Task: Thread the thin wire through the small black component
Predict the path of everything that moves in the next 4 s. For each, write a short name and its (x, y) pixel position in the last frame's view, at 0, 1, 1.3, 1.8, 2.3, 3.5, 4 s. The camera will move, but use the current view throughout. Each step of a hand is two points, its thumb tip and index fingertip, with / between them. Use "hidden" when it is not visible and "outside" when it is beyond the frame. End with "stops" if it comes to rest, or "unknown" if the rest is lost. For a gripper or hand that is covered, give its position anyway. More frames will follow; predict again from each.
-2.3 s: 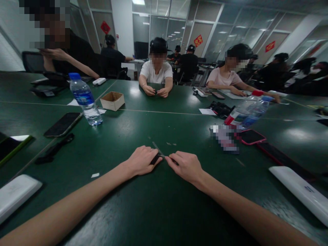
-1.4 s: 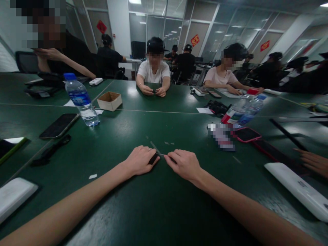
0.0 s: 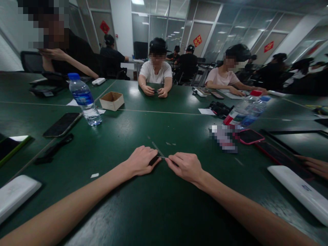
left hand: (160, 159)/(154, 159) (158, 160)/(157, 153) (159, 162)/(159, 155) (160, 154)/(153, 152) (159, 155)/(154, 156) stops

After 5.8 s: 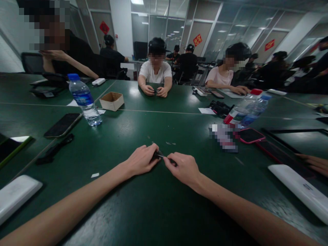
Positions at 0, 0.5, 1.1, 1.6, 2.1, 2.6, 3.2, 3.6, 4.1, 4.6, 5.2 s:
thin metal wire tool with dark handle: (166, 157) (164, 162) (164, 161) (166, 157) (166, 158) (167, 159) (167, 156) (166, 157) (166, 158) (161, 168) (165, 157)
left hand: (158, 158)/(157, 153) (158, 158)/(155, 157) (158, 157)/(154, 156) stops
right hand: (165, 159)/(168, 162) (164, 163)/(167, 164) (164, 162)/(167, 163) (166, 158)/(168, 161) (167, 160)/(168, 161) (169, 160)/(169, 161) (168, 156)/(170, 159) (167, 159)/(169, 160) (167, 160)/(169, 160) (161, 170)/(165, 170) (166, 158)/(169, 161)

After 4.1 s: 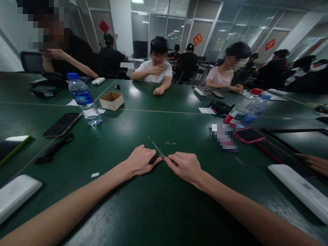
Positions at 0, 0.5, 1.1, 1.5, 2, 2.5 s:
thin metal wire tool with dark handle: (166, 158) (161, 168) (165, 156) (165, 157) (159, 174) (166, 157)
right hand: (167, 159)/(169, 160) (161, 170)/(165, 170) (165, 158)/(169, 160) (166, 158)/(168, 160) (160, 174)/(165, 173) (168, 157)/(171, 159)

